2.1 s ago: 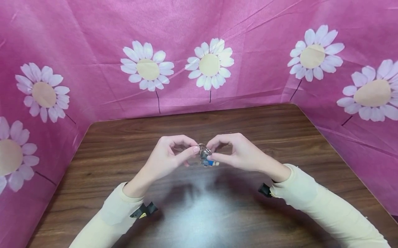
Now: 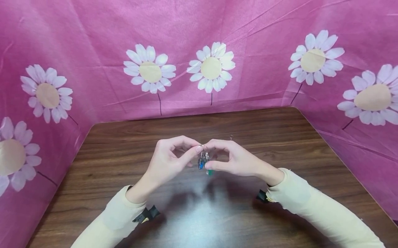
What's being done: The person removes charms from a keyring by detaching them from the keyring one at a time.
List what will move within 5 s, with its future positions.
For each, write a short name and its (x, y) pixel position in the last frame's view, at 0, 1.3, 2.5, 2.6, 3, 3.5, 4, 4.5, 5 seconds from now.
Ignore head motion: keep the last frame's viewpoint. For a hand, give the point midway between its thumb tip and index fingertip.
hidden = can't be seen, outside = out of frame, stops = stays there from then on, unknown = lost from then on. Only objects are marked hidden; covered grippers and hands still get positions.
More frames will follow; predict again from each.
metal keyring with keys and small blue and green charms: (203, 158) (204, 161) (205, 166) (205, 168) (202, 169) (203, 162) (204, 161) (204, 156) (204, 157)
green figure charm with ring: (210, 172) (208, 164) (210, 166) (211, 168) (209, 173) (212, 167) (211, 168) (222, 162) (221, 163)
left hand: (205, 151) (204, 152) (205, 160) (204, 163) (203, 164) (205, 156) stops
right hand: (206, 163) (209, 158) (209, 157) (209, 158) (209, 160) (213, 153) (213, 150) (212, 152) (212, 153)

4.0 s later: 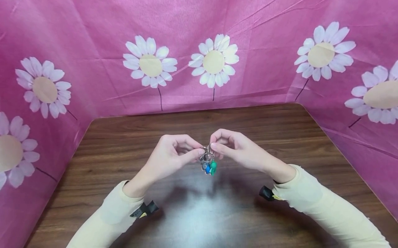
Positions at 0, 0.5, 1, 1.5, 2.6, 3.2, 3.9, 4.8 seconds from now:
green figure charm with ring: (213, 167) (224, 161) (223, 163) hidden (225, 162) (223, 161) stops
left hand: (207, 153) (207, 155) (205, 153) (205, 153) (208, 156) (210, 164) (210, 159) (208, 151)

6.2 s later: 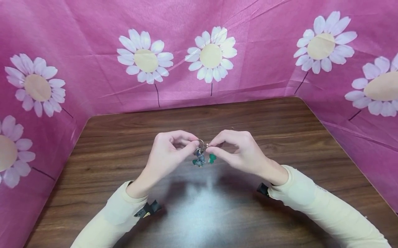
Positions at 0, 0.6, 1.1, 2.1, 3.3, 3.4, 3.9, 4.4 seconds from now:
metal keyring with keys and small blue and green charms: (200, 154) (207, 163) (205, 163) (207, 166) (204, 164) stops
left hand: (202, 143) (207, 156) (205, 157) (210, 158) (207, 157) stops

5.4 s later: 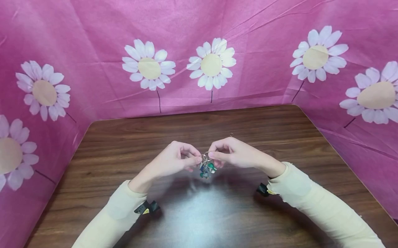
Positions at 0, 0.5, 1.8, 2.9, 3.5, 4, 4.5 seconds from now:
green figure charm with ring: (211, 167) (210, 166) (210, 167) (210, 165) (206, 164) (206, 164) (201, 177)

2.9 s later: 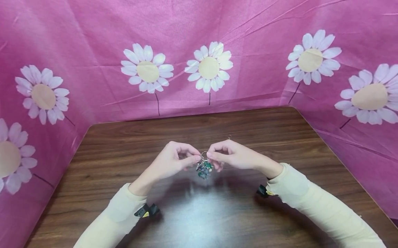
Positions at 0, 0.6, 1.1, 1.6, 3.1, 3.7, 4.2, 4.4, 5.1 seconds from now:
metal keyring with keys and small blue and green charms: (201, 167) (198, 165) (197, 165) (197, 163) (180, 173) (184, 175) (191, 171) (191, 171) (183, 171)
green figure charm with ring: (208, 166) (204, 165) (203, 165) (201, 180) (247, 149) (240, 146) stops
left hand: (204, 160) (201, 157) (201, 156) (201, 155) (180, 165) (184, 167) (191, 164) (192, 164) (184, 163)
right hand: (213, 162) (211, 160) (211, 160) (209, 169) (252, 137) (245, 135) stops

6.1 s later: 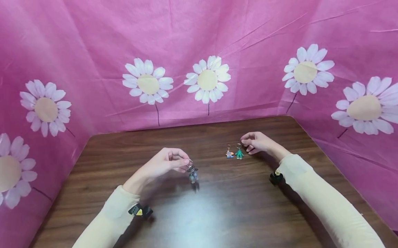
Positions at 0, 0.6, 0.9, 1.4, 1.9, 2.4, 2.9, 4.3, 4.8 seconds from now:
metal keyring with keys and small blue and green charms: (193, 173) (199, 163) (202, 169) (205, 172) (207, 172) (201, 174) (205, 173) (200, 169) (200, 169)
left hand: (193, 164) (197, 156) (201, 160) (204, 163) (205, 166) (203, 165) (205, 167) (204, 161) (203, 161)
right hand: (246, 141) (212, 162) (207, 170) (210, 169) (211, 168) (210, 173) (212, 172) (210, 170) (210, 168)

